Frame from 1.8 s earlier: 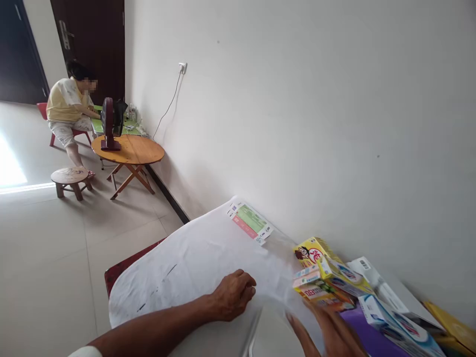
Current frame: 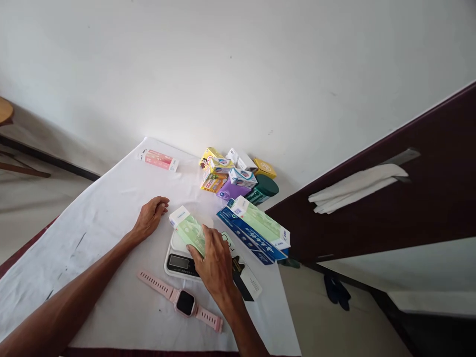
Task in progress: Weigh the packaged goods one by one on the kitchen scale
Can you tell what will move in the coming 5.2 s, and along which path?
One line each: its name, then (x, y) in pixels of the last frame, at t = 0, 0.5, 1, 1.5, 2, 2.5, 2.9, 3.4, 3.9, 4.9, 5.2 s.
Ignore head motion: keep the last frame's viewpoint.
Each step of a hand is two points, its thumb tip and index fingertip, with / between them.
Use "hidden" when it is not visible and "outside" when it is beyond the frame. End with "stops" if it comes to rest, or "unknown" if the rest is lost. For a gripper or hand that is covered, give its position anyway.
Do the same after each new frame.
light green toothpaste box: (193, 233) (241, 253) (240, 253) (245, 250) (247, 255) (249, 260) (251, 264) stops
pink toothpaste box: (158, 160) (158, 160) (158, 160) (158, 160) (157, 160) (165, 167) (196, 226) (192, 234) (241, 243) (259, 256) (259, 256)
left hand: (165, 204)/(169, 203) (166, 206)/(169, 204) (168, 206)/(170, 205) (166, 207)/(170, 206) (165, 208)/(172, 205) (165, 209)/(172, 206) (161, 207)/(169, 204) (164, 207)/(169, 205) (165, 207)/(169, 206) (169, 205)/(169, 201) (231, 233)/(238, 212)
right hand: (194, 243)/(199, 226) (240, 259)/(251, 245) (244, 267)/(249, 251) (235, 249)/(246, 234) (164, 170)/(167, 161) (165, 174)/(174, 170) (195, 234)/(203, 228) (193, 246)/(204, 226) (240, 260)/(254, 240) (223, 261)/(213, 263) (226, 261)/(217, 259)

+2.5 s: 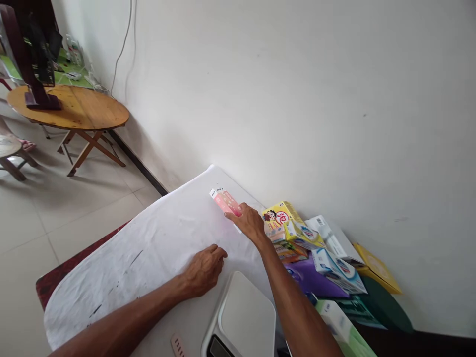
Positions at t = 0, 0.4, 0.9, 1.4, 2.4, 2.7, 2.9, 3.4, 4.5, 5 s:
pink toothpaste box: (228, 204) (256, 313) (252, 327) outside outside outside outside outside (252, 312) (236, 199)
left hand: (219, 260)/(228, 261) (216, 256)/(224, 256) (221, 259)/(224, 257) (222, 261)/(225, 259) (229, 263)/(227, 254) outside outside outside (239, 308)/(256, 305) (230, 204)/(234, 194)
right hand: (228, 213)/(237, 212) (253, 326)/(267, 323) (251, 351)/(274, 327) outside outside outside outside outside outside unknown

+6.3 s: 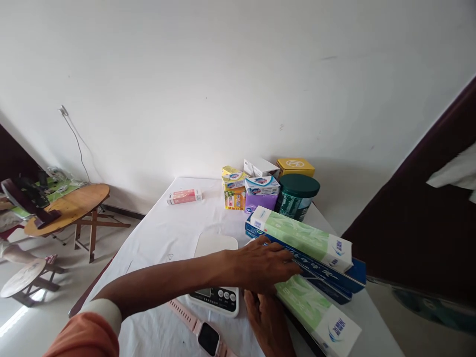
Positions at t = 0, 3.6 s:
black and white PRO toothpaste box: (299, 325) (281, 279)
light green toothpaste box: (305, 300) (183, 193)
left hand: (277, 279)/(291, 275) (260, 272)/(269, 264)

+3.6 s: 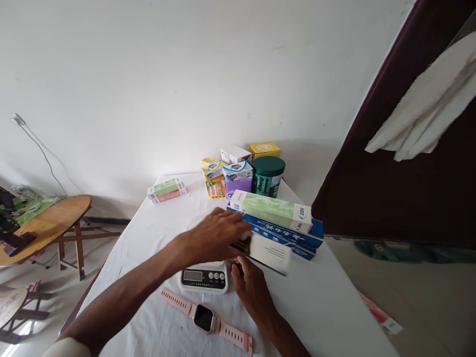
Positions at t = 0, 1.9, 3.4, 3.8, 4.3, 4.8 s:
black and white PRO toothpaste box: (257, 249) (162, 182) stops
light green toothpaste box: (270, 209) (270, 209) (202, 240) (203, 240) (167, 205) (166, 205)
left hand: (239, 248)/(246, 239) (188, 184)/(188, 176) (195, 257)/(199, 229) (193, 255)/(196, 235) (162, 214)/(165, 203) unknown

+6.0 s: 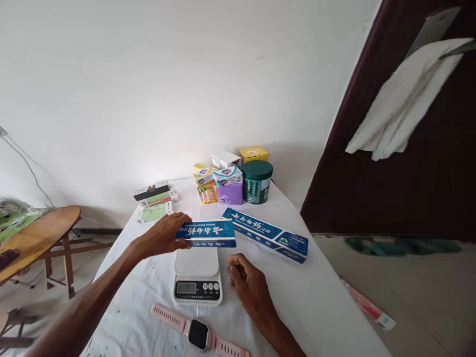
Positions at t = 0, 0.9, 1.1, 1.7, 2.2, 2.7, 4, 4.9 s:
blue toothpaste box: (202, 232) (188, 242) (163, 212) (156, 201) (151, 205) stops
blue toothpaste box: (265, 234) (265, 234) (265, 234) (265, 234) (265, 234) (270, 233) (188, 249) (148, 195)
left hand: (190, 244)/(192, 227) (176, 254)/(180, 236) (156, 223)/(160, 209) (150, 210)/(154, 200) (220, 225)/(225, 211) (250, 233)/(255, 223) (183, 267)/(188, 234) (146, 204)/(148, 193)

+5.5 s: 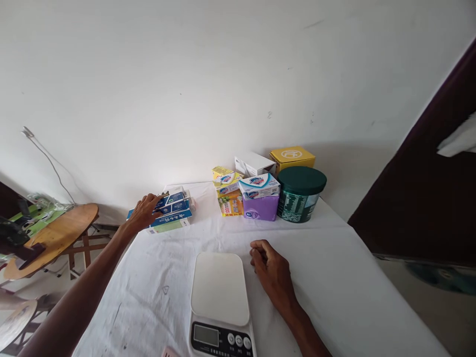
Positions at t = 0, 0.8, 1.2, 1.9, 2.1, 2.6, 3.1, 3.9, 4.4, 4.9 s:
yellow soap box: (228, 180) (225, 180) (209, 190) (217, 291) (217, 291) (166, 198) stops
white and blue soap box: (259, 185) (259, 185) (259, 185) (259, 185) (259, 185) (259, 185) (259, 185) (259, 185) (260, 184) (214, 283)
left hand: (161, 212)/(165, 198) (230, 193)/(223, 179) (212, 198)/(206, 188) (212, 324)/(214, 273) (217, 324)/(217, 273) (168, 207)/(161, 198) (172, 195)/(161, 192) (240, 187)/(232, 171) (260, 196)/(254, 180) (214, 305)/(210, 274)

